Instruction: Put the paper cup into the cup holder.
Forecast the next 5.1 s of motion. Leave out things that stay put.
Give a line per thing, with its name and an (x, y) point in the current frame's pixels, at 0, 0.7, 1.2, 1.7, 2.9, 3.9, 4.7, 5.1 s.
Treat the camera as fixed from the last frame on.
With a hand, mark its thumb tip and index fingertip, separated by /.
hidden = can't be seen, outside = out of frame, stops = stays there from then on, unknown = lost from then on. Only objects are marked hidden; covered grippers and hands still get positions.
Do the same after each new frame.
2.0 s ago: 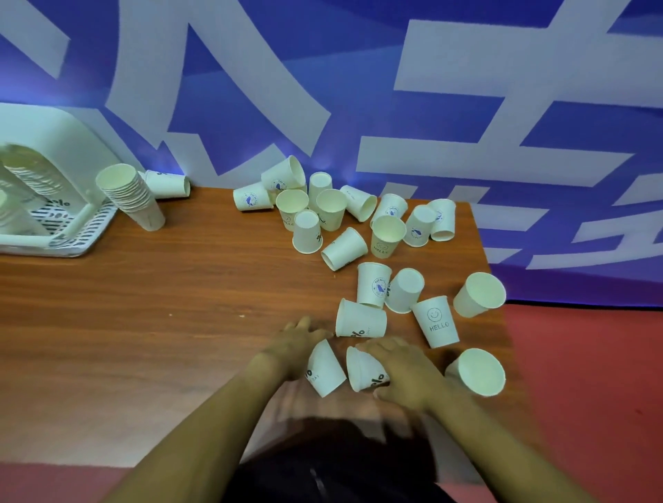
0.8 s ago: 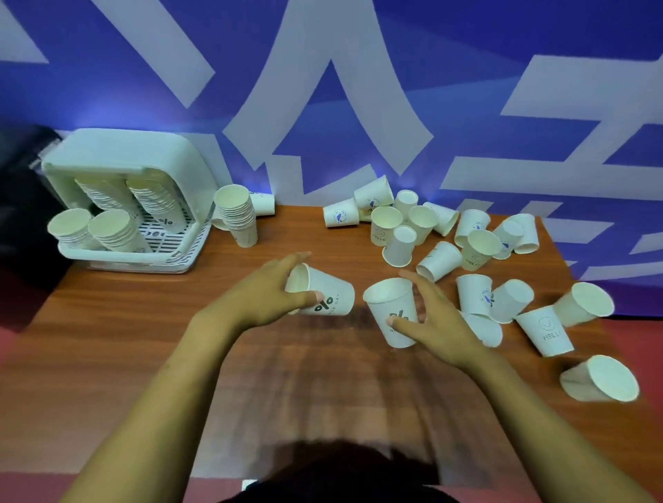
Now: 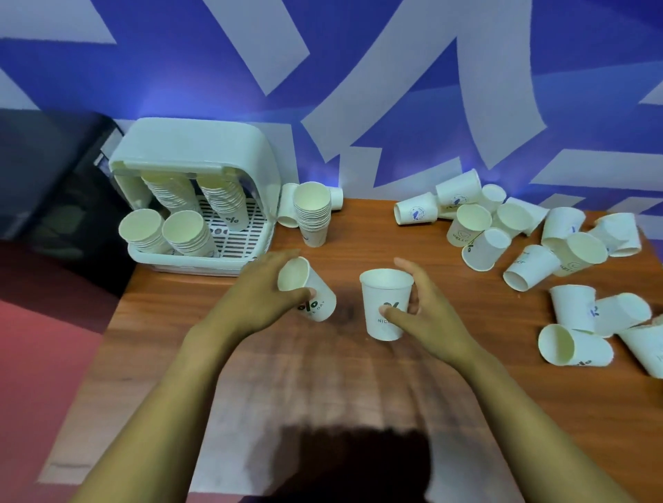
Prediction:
white paper cup with black percent mark: (308, 289) (125, 234) (115, 201) (149, 226) (142, 227) stops
white paper cup with black percent mark: (386, 303) (218, 278) (172, 207) (179, 228) stops
left hand: (313, 288)/(301, 245) (138, 236)/(136, 198) (128, 214)/(121, 174) (157, 243)/(153, 202) (230, 273)/(237, 250) (424, 279)/(423, 254) (489, 230)/(461, 207) (494, 227)/(468, 203)
right hand: (379, 311)/(392, 258) (210, 299)/(220, 246) (158, 227)/(179, 181) (162, 252)/(192, 205) (281, 288)/(280, 272) (479, 288)/(478, 265) (481, 248)/(494, 232) (487, 248)/(497, 229)

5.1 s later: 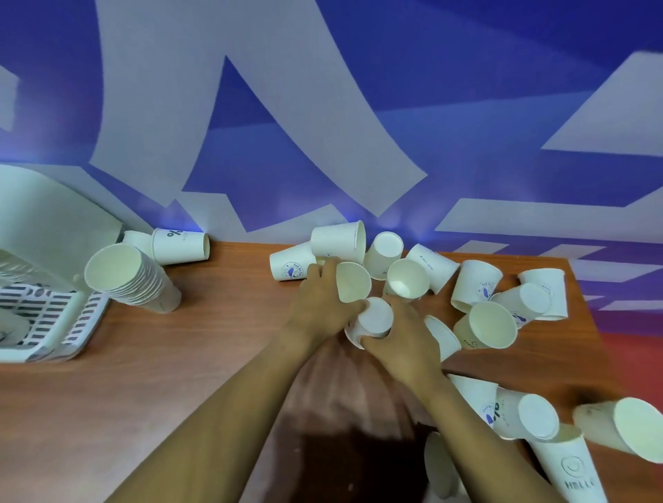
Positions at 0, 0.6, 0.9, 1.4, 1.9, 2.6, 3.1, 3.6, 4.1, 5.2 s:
white paper cup with dark print: (351, 282) (208, 371) (132, 383) outside outside outside outside outside stops
white paper cup with black percent mark: (370, 322) (260, 411) (179, 432) (46, 431) (68, 402) outside outside stops
left hand: (367, 303)/(343, 266) (235, 423)/(201, 340) (119, 463)/(117, 341) outside outside outside outside outside (45, 363)/(34, 290) (163, 314)/(161, 253)
right hand: (359, 331)/(377, 301) (239, 461)/(242, 388) (144, 493)/(162, 411) outside/(13, 376) (16, 407)/(80, 352) outside outside outside (106, 372)/(121, 331) (179, 253)/(179, 221)

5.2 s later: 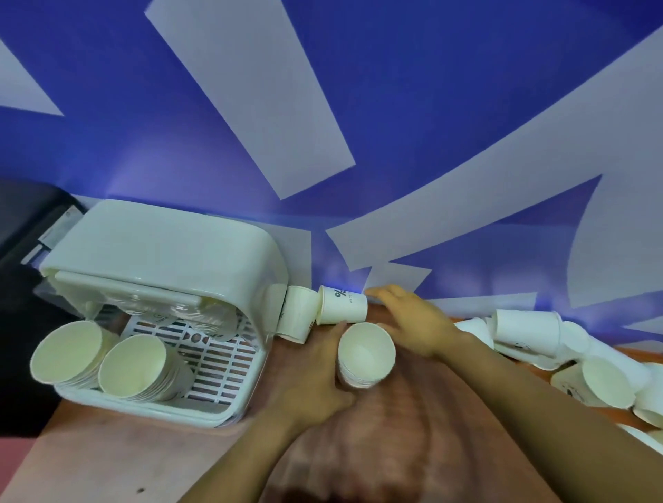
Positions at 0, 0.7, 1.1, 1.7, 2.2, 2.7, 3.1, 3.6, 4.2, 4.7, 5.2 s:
white paper cup with black print: (296, 314) (294, 301) (326, 341) (281, 417) (130, 418) outside (63, 325) (100, 337) (76, 343) (72, 348) (72, 348)
white paper cup with black percent mark: (342, 306) (346, 309) (405, 344) (447, 448) (244, 488) (109, 424) (132, 350) (140, 356) (125, 364) stops
left hand: (365, 393)/(353, 320) (314, 330)/(327, 280) (315, 345)/(322, 325) (267, 500)/(271, 475) (97, 472)/(124, 439) outside outside/(6, 383) (44, 380)/(76, 362) (26, 383)/(58, 351) (94, 496)/(129, 463) outside
right hand: (369, 323)/(363, 287) (353, 328)/(350, 288) (406, 372)/(408, 329) (419, 502)/(448, 427) outside/(264, 440) (36, 482)/(123, 390) (92, 394)/(145, 325) (94, 395)/(155, 329) (104, 414)/(153, 355) outside/(244, 469) outside/(523, 500)

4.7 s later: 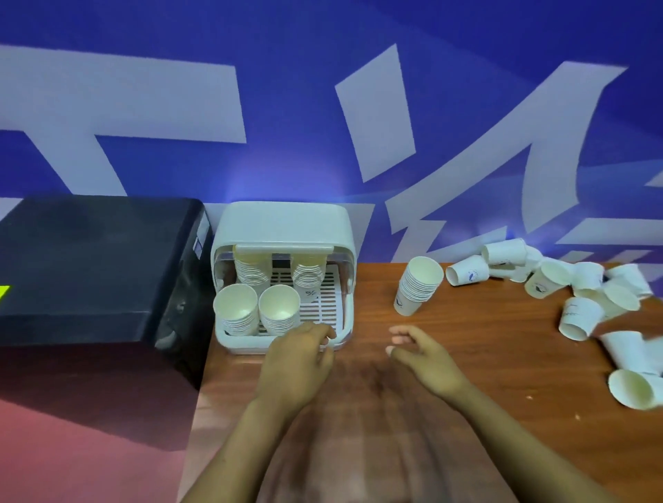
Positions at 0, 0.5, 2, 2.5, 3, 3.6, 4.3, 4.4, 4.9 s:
white paper cup with blue logo: (467, 272) (467, 272) (508, 295) (499, 318) (338, 336) (222, 294) (242, 295) (244, 296) (236, 303)
white paper cup with blue logo: (504, 252) (504, 252) (531, 262) (544, 312) (415, 332) (320, 306) (279, 297) (277, 297) (281, 303)
left hand: (330, 343)/(337, 329) (504, 335)/(499, 323) (527, 306)/(497, 281) (521, 336)/(490, 293) (347, 346)/(323, 291) (229, 310)/(215, 263) (244, 310)/(234, 277) (245, 311)/(233, 275) (295, 328)/(289, 292)
right hand: (388, 354)/(387, 336) (542, 333)/(534, 319) (549, 275)/(543, 244) (546, 316)/(542, 270) (406, 333)/(415, 282) (314, 316)/(317, 267) (269, 305)/(275, 268) (267, 305)/(274, 270) (307, 328)/(304, 297)

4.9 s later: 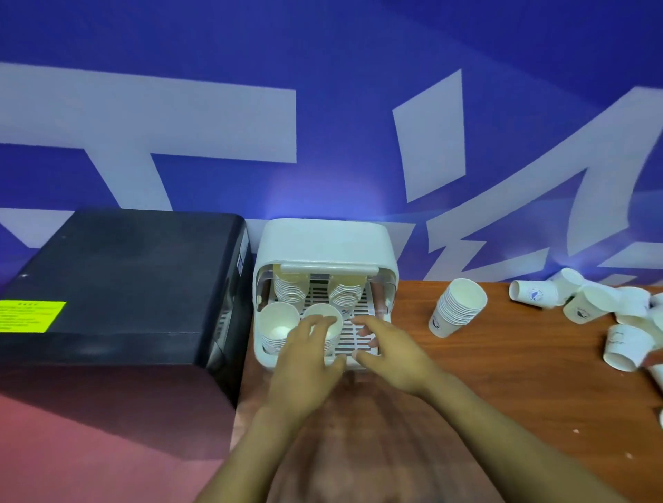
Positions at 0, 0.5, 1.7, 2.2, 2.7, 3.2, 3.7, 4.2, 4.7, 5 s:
white paper cup with blue logo: (532, 292) (532, 292) (542, 292) (537, 306) (554, 306) (566, 354) (428, 365) (350, 365) (289, 311) (278, 302)
white paper cup with rabbit drawing: (564, 285) (564, 285) (568, 284) (562, 284) (603, 282) (608, 314) (522, 361) (427, 360) (361, 314) (328, 307)
left hand: (343, 354)/(336, 315) (451, 373)/(446, 351) (552, 299)/(546, 274) (554, 311)/(536, 286) (585, 323)/(560, 288) (615, 367)/(570, 325) (449, 386)/(427, 324) (365, 383)/(335, 326) (294, 327)/(275, 275) (278, 319)/(267, 275)
right hand: (354, 353)/(349, 320) (474, 369)/(465, 356) (574, 279)/(579, 264) (567, 286)/(568, 269) (614, 302)/(611, 260) (620, 314)/(607, 295) (517, 375)/(532, 308) (426, 380)/(431, 329) (354, 343)/(369, 287) (325, 327)/(340, 274)

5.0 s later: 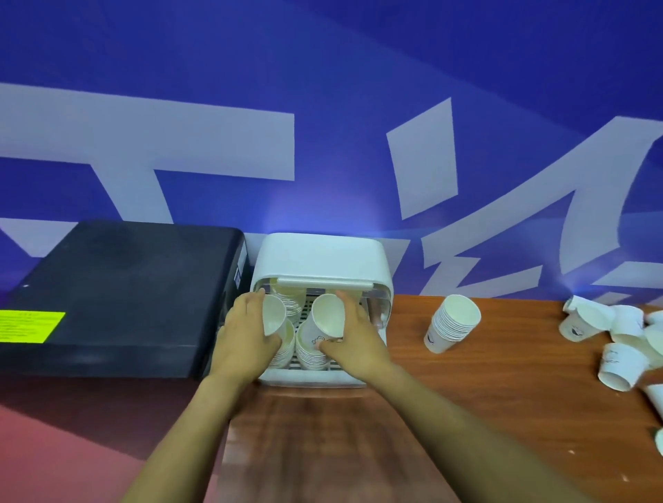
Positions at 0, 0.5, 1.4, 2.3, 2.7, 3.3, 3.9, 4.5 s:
white paper cup with blue logo: (273, 316) (280, 334) (273, 334) stops
white paper cup with rabbit drawing: (322, 322) (313, 339) stops
white paper cup with black percent mark: outside outside outside outside outside outside outside (615, 424)
left hand: (273, 333)/(263, 289) (288, 351)/(266, 306) (387, 420)/(386, 394) (598, 445)/(576, 419) outside/(640, 413) outside outside outside/(627, 388)
right hand: (319, 341)/(335, 289) (308, 371)/(330, 314) (439, 430)/(433, 402) outside/(648, 441) outside outside outside/(659, 374) outside

